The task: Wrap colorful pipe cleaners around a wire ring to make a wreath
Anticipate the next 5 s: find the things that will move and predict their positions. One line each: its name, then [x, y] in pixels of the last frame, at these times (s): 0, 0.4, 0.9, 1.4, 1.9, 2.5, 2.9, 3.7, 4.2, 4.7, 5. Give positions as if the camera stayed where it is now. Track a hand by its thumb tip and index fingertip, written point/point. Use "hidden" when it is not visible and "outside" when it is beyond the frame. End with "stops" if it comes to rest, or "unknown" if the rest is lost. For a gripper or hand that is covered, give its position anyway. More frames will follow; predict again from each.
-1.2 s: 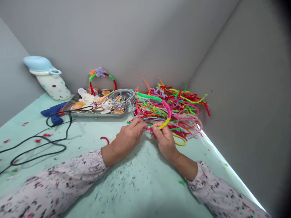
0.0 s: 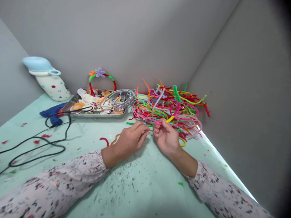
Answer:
wire ring wrapped in green, pink and yellow: [177, 105] [177, 105] [167, 106] [156, 107] [154, 112] [153, 111] [153, 111] [156, 109] [159, 109] [161, 107] [162, 107]
long pink pipe cleaner: [142, 117] [142, 118] [136, 118] [128, 133] [137, 150] [144, 165] [141, 164] [152, 153] [144, 134] [142, 111] [143, 104]
right hand: [162, 121]/[161, 123] [165, 120]/[166, 121] [164, 121]/[166, 125] [160, 123]/[160, 126] [158, 121]/[157, 124] [155, 123]/[154, 127] stops

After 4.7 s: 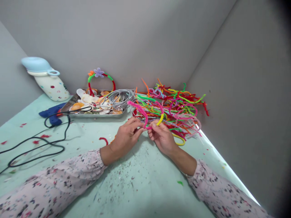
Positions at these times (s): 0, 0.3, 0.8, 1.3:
long pink pipe cleaner: [141, 111] [142, 103] [144, 100] [148, 100]

